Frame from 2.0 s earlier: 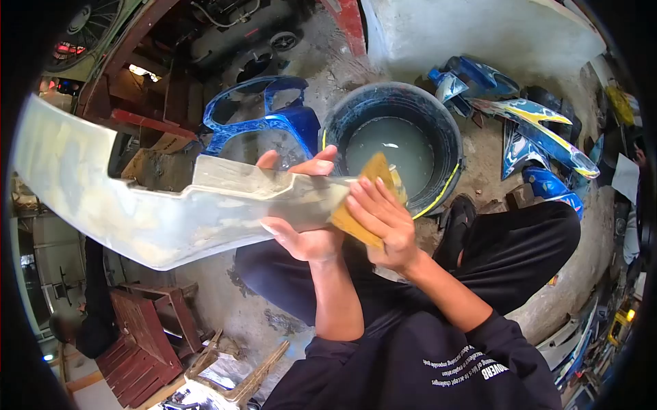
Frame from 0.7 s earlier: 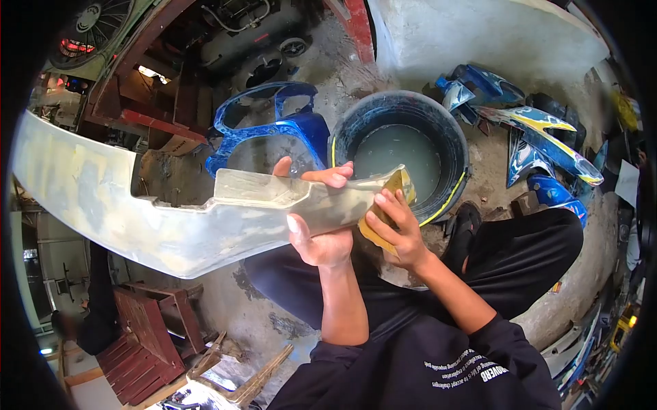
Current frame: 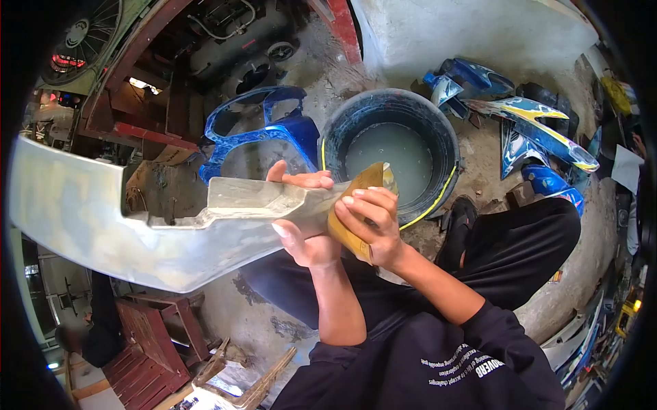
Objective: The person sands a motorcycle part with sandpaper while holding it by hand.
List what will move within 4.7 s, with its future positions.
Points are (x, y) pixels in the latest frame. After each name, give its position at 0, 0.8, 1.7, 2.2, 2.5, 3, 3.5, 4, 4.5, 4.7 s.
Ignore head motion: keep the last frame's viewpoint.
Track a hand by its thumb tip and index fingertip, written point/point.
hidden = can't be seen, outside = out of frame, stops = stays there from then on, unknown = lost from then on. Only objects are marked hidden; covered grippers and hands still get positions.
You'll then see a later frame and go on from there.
long grey-white motorcycle fairing panel: (208, 241) (218, 225) (217, 220) (210, 232) (213, 230) (217, 227) (209, 233) (211, 231) (211, 225) (209, 233)
folded yellow-backed sandpaper: (357, 212) (344, 201) (331, 178) (331, 179) (336, 180) (329, 177) (340, 192) (346, 192) (340, 181) (328, 177)
left hand: (266, 228)/(279, 161) (276, 210)/(283, 155) (266, 199)/(279, 157) (265, 209)/(269, 165) (272, 207)/(273, 163) (273, 200)/(272, 162) (257, 210)/(259, 171) (266, 209)/(264, 169) (267, 207)/(267, 162) (254, 212)/(262, 166)
right hand: (341, 231)/(337, 209) (334, 227)/(326, 204) (331, 203)/(313, 177) (330, 210)/(309, 185) (335, 206)/(315, 182) (333, 206)/(312, 184) (345, 218)/(321, 201) (353, 219)/(329, 202) (349, 207)/(321, 184) (337, 208)/(307, 184)

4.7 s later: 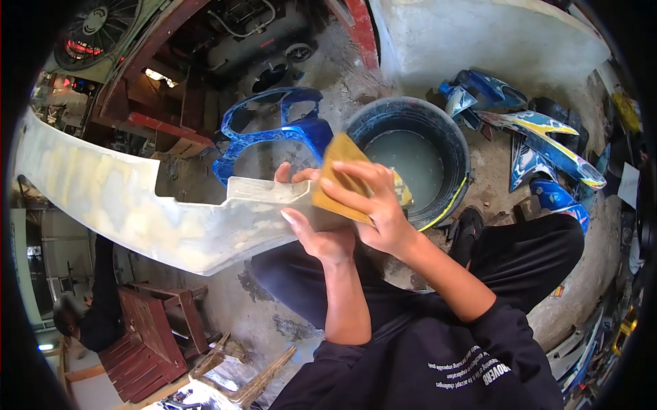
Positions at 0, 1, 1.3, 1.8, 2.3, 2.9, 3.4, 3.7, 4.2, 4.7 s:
long grey-white motorcycle fairing panel: (226, 228) (221, 221) (220, 221) (223, 225) (227, 230) (223, 242) (229, 231) (235, 218) (221, 238) (220, 265)
folded yellow-backed sandpaper: (345, 181) (352, 204) (364, 223) (372, 216) (385, 220) (345, 220) (338, 211) (390, 206) (397, 211) (390, 207)
left hand: (273, 211)/(281, 166) (271, 209)/(277, 169) (266, 209)/(273, 170) (262, 222)/(279, 169) (272, 222)/(288, 169) (262, 228)/(282, 170) (270, 216)/(291, 165) (279, 211)/(294, 162) (264, 224)/(274, 172) (260, 241)/(270, 193)
right hand: (352, 211)/(325, 187) (349, 224)/(336, 187) (363, 243)/(346, 219) (368, 224)/(351, 211) (374, 227)/(359, 208) (345, 228)/(323, 209) (341, 220)/(313, 202) (381, 210)/(361, 194) (388, 210)/(376, 196) (381, 208)/(373, 189)

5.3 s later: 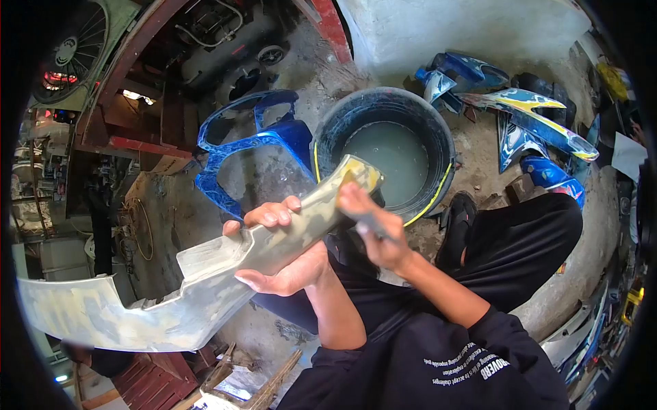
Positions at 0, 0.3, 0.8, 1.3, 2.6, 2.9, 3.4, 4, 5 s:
long grey-white motorcycle fairing panel: (199, 304) (200, 301) (196, 294) (200, 315) (197, 310) (199, 311) (204, 322) (200, 313) (204, 314)
folded yellow-backed sandpaper: (364, 210) (377, 189) (344, 218) (356, 210) (369, 182) (375, 175) (382, 171) (342, 218) (376, 174)
left hand: (232, 279)/(232, 222) (234, 282)/(235, 222) (224, 275)/(226, 223) (227, 290)/(225, 234) (232, 286)/(229, 229) (229, 287)/(226, 231) (237, 292)/(231, 231) (229, 284)/(227, 232) (240, 280)/(234, 226)
right hand: (357, 222)/(345, 198) (363, 200)/(360, 173) (348, 228)/(334, 203) (351, 222)/(342, 196) (356, 199)/(351, 169) (361, 195)/(356, 170) (369, 189)/(369, 174) (346, 227)/(333, 202) (365, 192)/(365, 171)

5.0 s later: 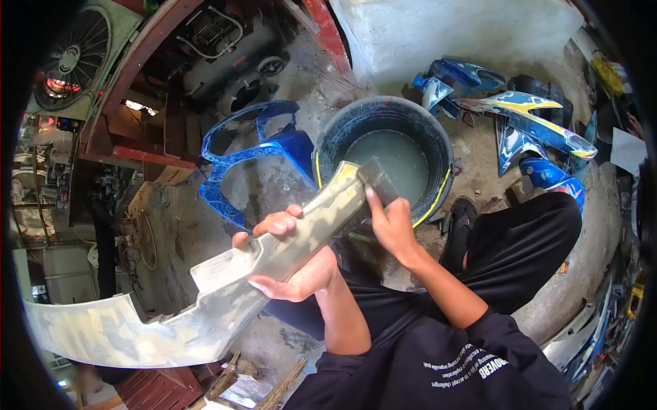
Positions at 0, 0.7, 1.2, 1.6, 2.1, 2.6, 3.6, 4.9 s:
long grey-white motorcycle fairing panel: (211, 318) (213, 325) (209, 326) (203, 319) (202, 319) (204, 311) (200, 323) (197, 321)
folded yellow-backed sandpaper: (377, 181) (382, 179) (396, 164) (401, 160) (381, 186) (394, 162) (372, 187) (387, 170)
left hand: (246, 284)/(240, 232) (243, 299)/(235, 242) (240, 302)/(233, 247) (225, 301)/(219, 248) (227, 297)/(223, 246) (229, 289)/(226, 239) (222, 299)/(217, 250) (213, 307)/(211, 261)
right hand: (366, 199)/(365, 179) (370, 198)/(369, 183) (383, 172)/(382, 180) (392, 165)/(390, 193) (381, 186)/(378, 181) (385, 170)/(386, 190) (371, 192)/(367, 182) (377, 189)/(376, 169)

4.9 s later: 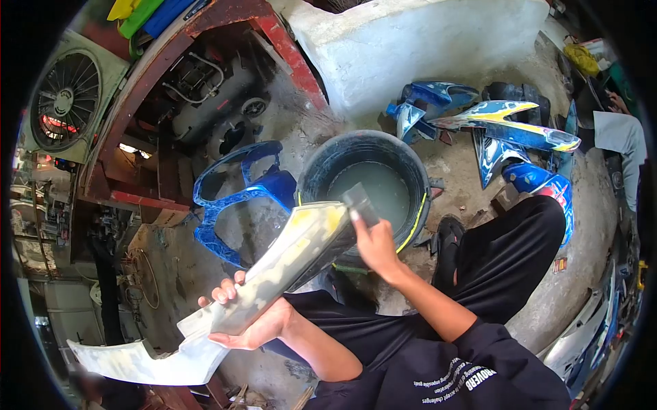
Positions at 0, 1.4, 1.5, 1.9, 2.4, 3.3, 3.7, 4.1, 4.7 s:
long grey-white motorcycle fairing panel: (196, 350) (192, 343) (192, 341) (190, 340) (191, 339) (180, 331) (179, 332) (179, 331) (186, 318)
folded yellow-backed sandpaper: (360, 205) (373, 211) (364, 218) (356, 227) (349, 224) (387, 230) (376, 233) (368, 228) (384, 231)
left hand: (209, 337)/(205, 298) (203, 345)/(192, 302) (202, 342)/(191, 298) (197, 342)/(188, 300) (198, 337)/(192, 295) (198, 342)/(188, 295) (199, 342)/(187, 294) (200, 339)/(190, 288) (210, 326)/(205, 272)
right hand: (351, 224)/(350, 205) (362, 237)/(353, 212) (360, 237)/(358, 209) (362, 246)/(350, 225) (354, 250)/(344, 223) (379, 242)/(369, 220) (377, 250)/(363, 228) (372, 252)/(358, 228) (377, 244)/(368, 220)

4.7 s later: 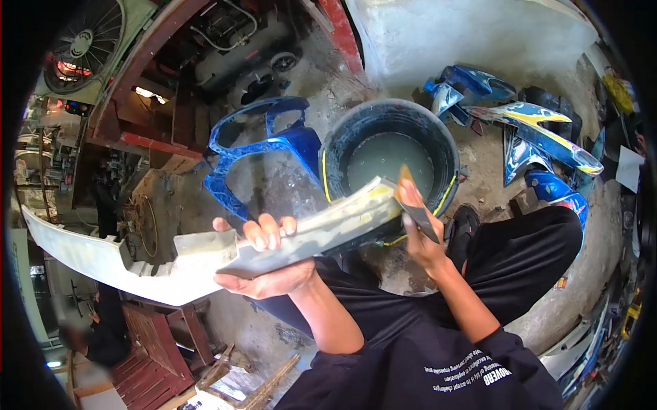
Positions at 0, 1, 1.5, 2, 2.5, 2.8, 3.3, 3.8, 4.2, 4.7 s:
long grey-white motorcycle fairing panel: (187, 273) (197, 270) (198, 271) (201, 258) (204, 241) (205, 241) (208, 235) (208, 236) (212, 234) (204, 272)
folded yellow-backed sandpaper: (415, 205) (367, 216) (402, 188) (382, 217) (374, 221) (320, 231) (321, 230) (321, 232) (330, 227) (394, 211)
left hand: (213, 284)/(216, 220) (218, 264)/(222, 214) (219, 261)/(224, 215) (226, 255)/(233, 211) (230, 272)/(238, 203) (232, 268)/(238, 206) (242, 264)/(249, 200) (245, 264)/(257, 198) (243, 267)/(257, 195) (236, 301)/(242, 211)
right hand: (405, 217)/(402, 189) (377, 226)/(364, 204) (391, 196)/(390, 169) (382, 230)/(365, 210) (374, 237)/(351, 219) (338, 253)/(301, 238) (330, 255)/(296, 237) (333, 256)/(300, 234) (345, 249)/(313, 234) (386, 218)/(374, 200)

